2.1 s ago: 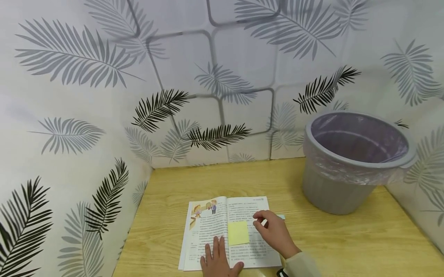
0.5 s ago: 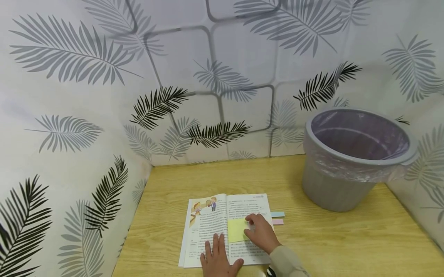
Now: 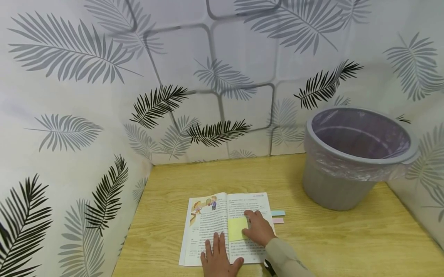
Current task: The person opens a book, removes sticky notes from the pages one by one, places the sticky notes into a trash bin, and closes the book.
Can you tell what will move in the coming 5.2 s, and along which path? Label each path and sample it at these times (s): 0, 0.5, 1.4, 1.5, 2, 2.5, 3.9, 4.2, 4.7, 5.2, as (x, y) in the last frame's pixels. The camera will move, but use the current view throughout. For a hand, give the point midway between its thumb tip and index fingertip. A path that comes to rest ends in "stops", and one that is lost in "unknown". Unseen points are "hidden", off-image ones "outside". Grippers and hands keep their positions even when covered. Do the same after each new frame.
yellow square sticky note: (238, 229) (238, 229) (238, 229) (238, 229) (238, 227) (239, 227) (238, 228) (239, 228) (240, 228) (245, 215)
right hand: (243, 214) (242, 217) (244, 217) (244, 217) (246, 217) (247, 215) (249, 215) (249, 215) (250, 215) (254, 209)

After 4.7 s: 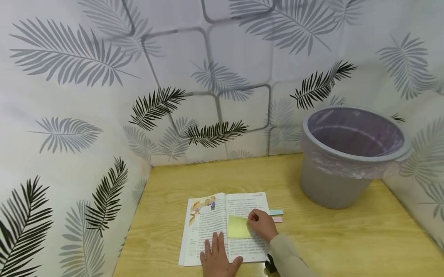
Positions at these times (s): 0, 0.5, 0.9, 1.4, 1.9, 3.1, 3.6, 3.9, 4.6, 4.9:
yellow square sticky note: (239, 227) (243, 214) (250, 194) (266, 174) (284, 161) (348, 142) (349, 153) (348, 153) hidden hidden
right hand: (249, 215) (252, 208) (260, 192) (278, 176) (296, 165) (357, 147) (356, 153) stops

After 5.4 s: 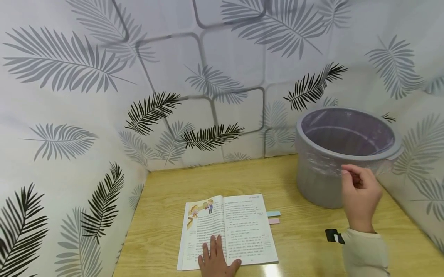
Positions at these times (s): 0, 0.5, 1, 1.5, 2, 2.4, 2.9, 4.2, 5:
right hand: (335, 166) (303, 181) (285, 191) (275, 199) (266, 208) (265, 208) (265, 209) (265, 212) (255, 219)

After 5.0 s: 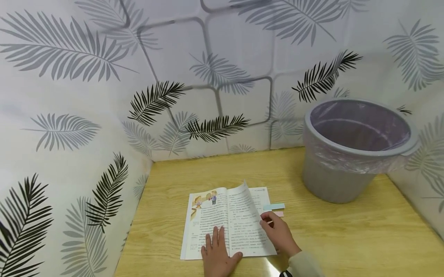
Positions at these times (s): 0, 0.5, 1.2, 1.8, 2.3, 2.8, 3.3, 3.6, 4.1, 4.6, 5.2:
left hand: (232, 231) (232, 227) (228, 224) (217, 231) (203, 230) (206, 223) (224, 225) (228, 227) (231, 230) stops
right hand: (258, 213) (249, 222) (234, 231) (240, 233) (241, 246) (235, 240) (238, 245) (238, 246) (238, 246) (239, 247) (241, 229)

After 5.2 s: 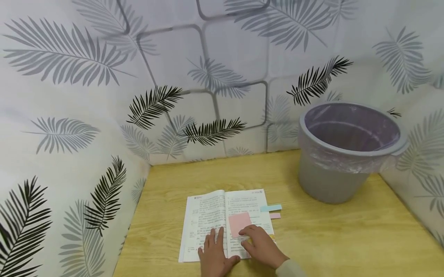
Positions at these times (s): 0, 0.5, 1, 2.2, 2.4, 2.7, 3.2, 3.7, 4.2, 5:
right hand: (239, 230) (239, 216) (240, 214) unknown

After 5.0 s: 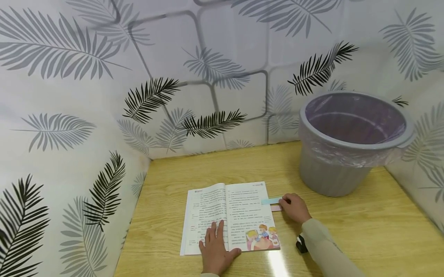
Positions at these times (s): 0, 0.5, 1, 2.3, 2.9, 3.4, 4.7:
light blue sticky strip: (272, 201) (272, 201) (272, 200) (274, 198) (279, 172) (324, 135) (339, 137)
right hand: (277, 197) (277, 198) (278, 198) (279, 194) (285, 171) (327, 142) (340, 141)

